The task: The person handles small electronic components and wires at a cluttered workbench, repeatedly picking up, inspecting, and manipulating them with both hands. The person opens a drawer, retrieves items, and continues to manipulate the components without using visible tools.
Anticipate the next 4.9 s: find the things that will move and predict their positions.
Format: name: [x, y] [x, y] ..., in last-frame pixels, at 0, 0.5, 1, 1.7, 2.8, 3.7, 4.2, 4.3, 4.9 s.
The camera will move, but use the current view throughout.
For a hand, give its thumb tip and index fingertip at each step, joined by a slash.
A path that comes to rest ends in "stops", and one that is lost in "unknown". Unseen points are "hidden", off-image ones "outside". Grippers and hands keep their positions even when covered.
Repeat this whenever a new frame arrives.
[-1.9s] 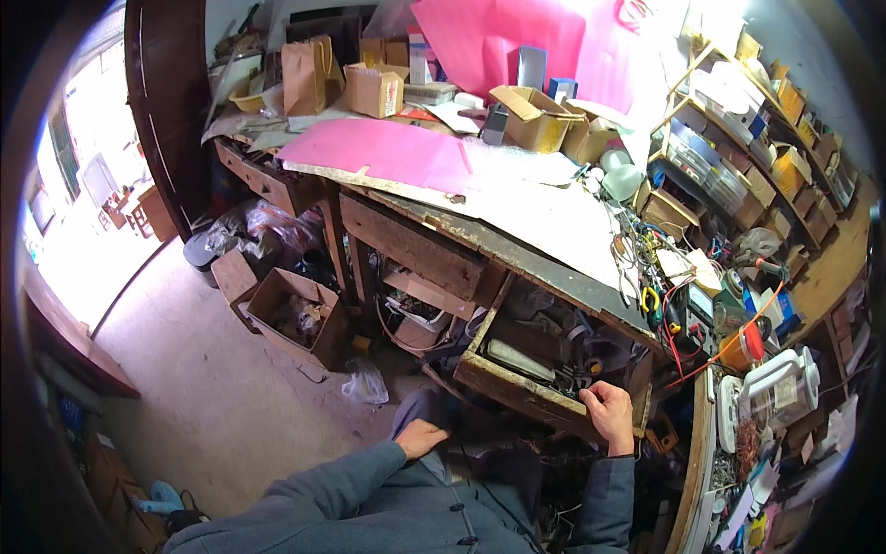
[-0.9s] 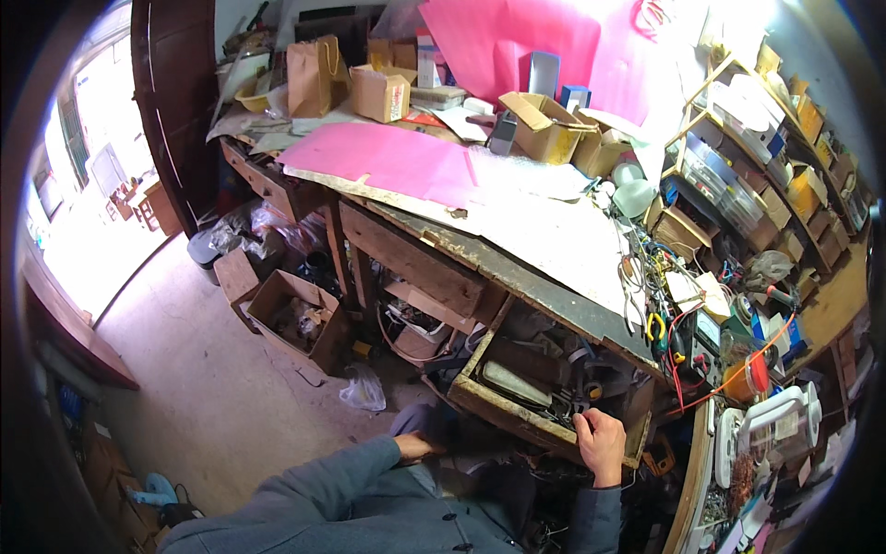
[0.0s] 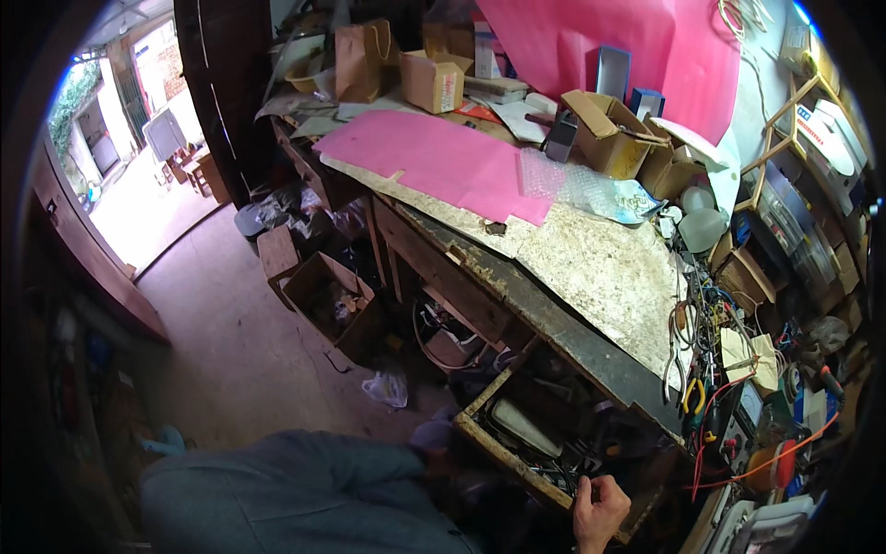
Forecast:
left hand: [451, 479]/[460, 471] [462, 465]/[462, 458] [466, 462]/[464, 460] [402, 342]/[397, 348] [357, 138]/[356, 139] [347, 387]/[350, 388] [320, 311]/[320, 300] [351, 343]/[353, 338] [427, 486]/[418, 479]
right hand: [587, 481]/[592, 485] [592, 472]/[601, 487] [596, 471]/[606, 485] [492, 434]/[501, 426] [451, 420]/[463, 414] [459, 414]/[475, 407] [447, 411]/[464, 399] [448, 412]/[467, 400] [446, 421]/[453, 413]

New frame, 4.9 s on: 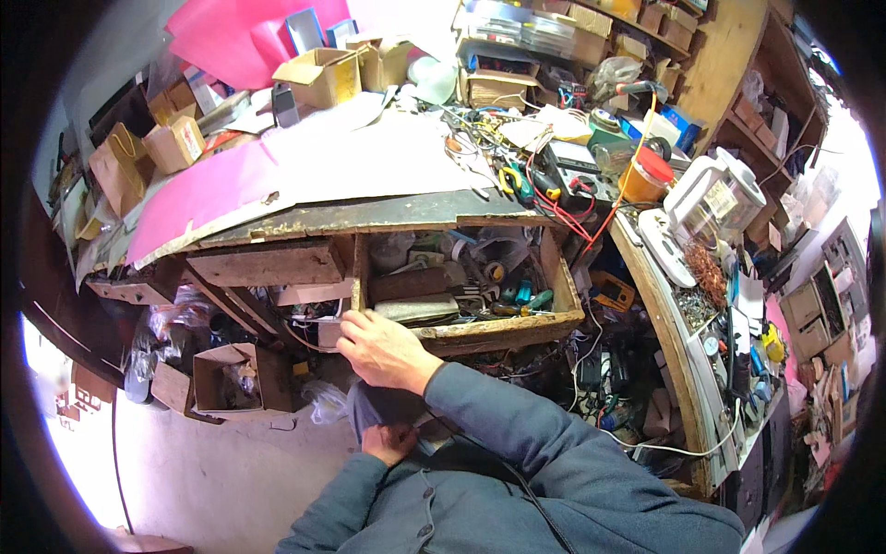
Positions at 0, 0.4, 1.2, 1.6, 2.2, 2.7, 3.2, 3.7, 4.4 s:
left hand: [416, 433]/[407, 435] [433, 432]/[425, 425] [439, 437]/[430, 437] [441, 437]/[428, 437] [450, 425]/[453, 424] [448, 421]/[436, 430] [447, 421]/[436, 430] [449, 421]/[439, 430] [453, 421]/[448, 429]
right hand: [355, 359]/[353, 348] [399, 410]/[397, 402] [486, 430]/[483, 426] [455, 444]/[466, 438] [437, 453]/[436, 444] [422, 455]/[426, 451] [423, 458]/[426, 453] [432, 458]/[433, 455] [433, 459]/[432, 455]

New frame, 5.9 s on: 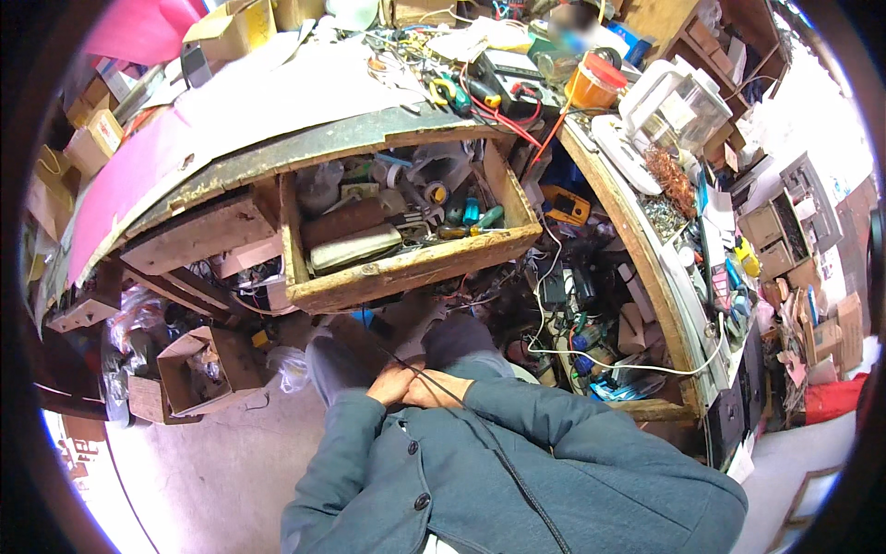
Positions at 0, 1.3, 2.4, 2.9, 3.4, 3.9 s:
small clear plastic packet of components: hidden hidden hidden hidden [434, 178] [372, 209]
left hand: [421, 367]/[419, 371] [380, 372]/[386, 370] [322, 288]/[330, 276] [344, 238]/[350, 231] [343, 230]/[350, 229] [330, 228]/[340, 227]
right hand: [407, 403]/[404, 403] [474, 189]/[475, 186] [468, 198]/[473, 185] [484, 182]/[487, 175] [447, 168]/[448, 165] [369, 208]/[361, 202]

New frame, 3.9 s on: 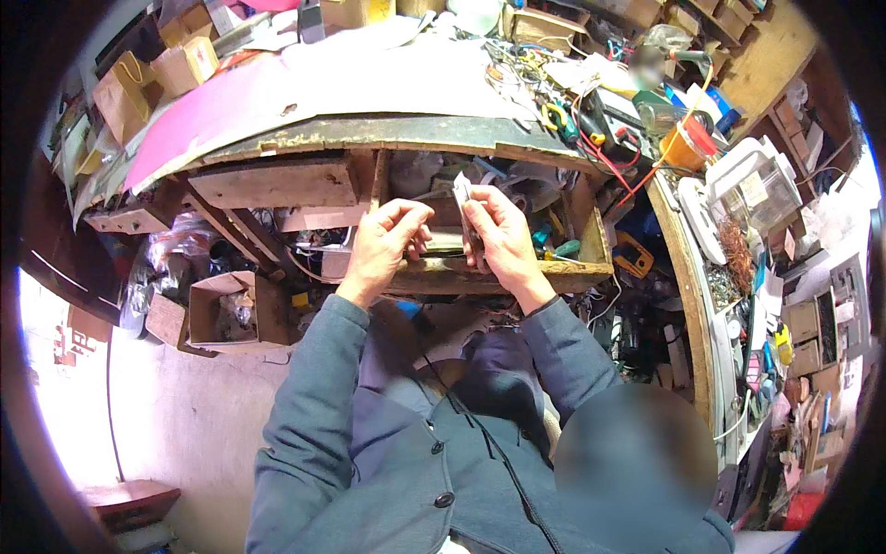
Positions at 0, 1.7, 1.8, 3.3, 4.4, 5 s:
small clear plastic packet of components: [467, 208] [430, 225] stops
left hand: [422, 213]/[429, 216] [419, 227]/[423, 222] [418, 228]/[423, 223] [417, 232]/[424, 230] stops
right hand: [465, 205]/[457, 198] [433, 216]/[434, 216] stops

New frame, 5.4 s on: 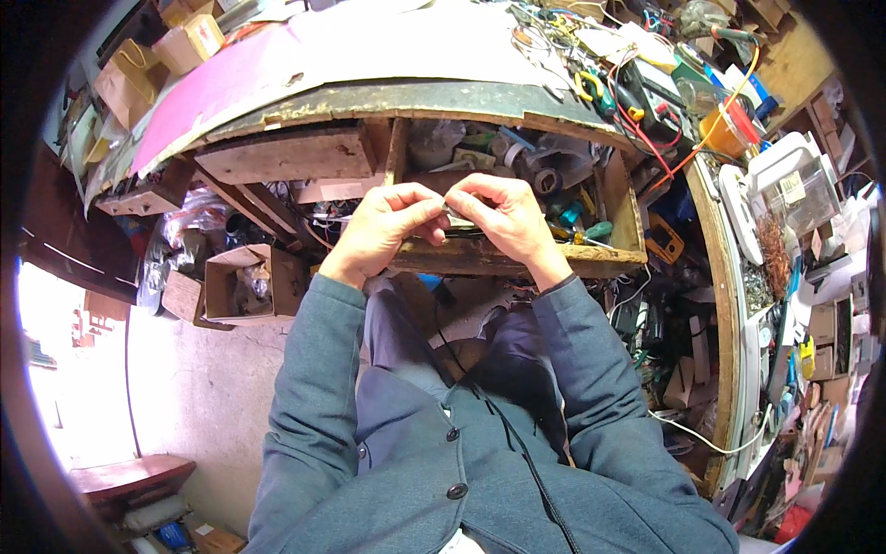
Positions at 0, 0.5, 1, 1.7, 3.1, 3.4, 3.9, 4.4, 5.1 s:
small clear plastic packet of components: [447, 206] [451, 208] [454, 187] [445, 198] [448, 201] [448, 204] [444, 207] stops
left hand: [437, 204]/[444, 209] [436, 208]/[441, 203] [410, 186]/[412, 163] [428, 195]/[437, 195] [432, 196]/[439, 201] [431, 197]/[439, 202] [430, 205]/[437, 208] [428, 208]/[434, 212] [429, 211]/[437, 216]
right hand: [451, 199]/[451, 198] [455, 196]/[454, 200] [459, 193]/[462, 191] [455, 199]/[457, 196] [454, 199]/[452, 204] [452, 201]/[450, 211] [447, 206]/[445, 219] stops

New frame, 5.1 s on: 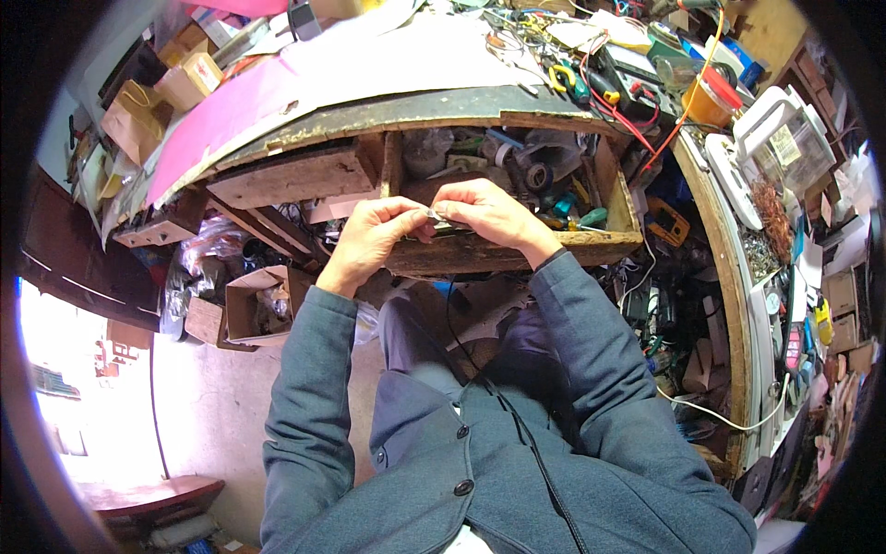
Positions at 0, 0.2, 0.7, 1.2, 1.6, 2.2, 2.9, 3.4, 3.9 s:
left hand: [423, 214]/[432, 219] [423, 216]/[432, 219] [421, 218]/[431, 218] [421, 222]/[429, 221] [422, 223]/[430, 222] [422, 223]/[429, 221] [407, 201]/[418, 201] [416, 198]/[429, 200] [415, 197]/[429, 202]
right hand: [437, 211]/[438, 222] [437, 212]/[437, 222] [437, 212]/[436, 218] [436, 209]/[435, 217] [436, 210]/[438, 219] [436, 211]/[438, 219] [441, 199]/[439, 207] stops

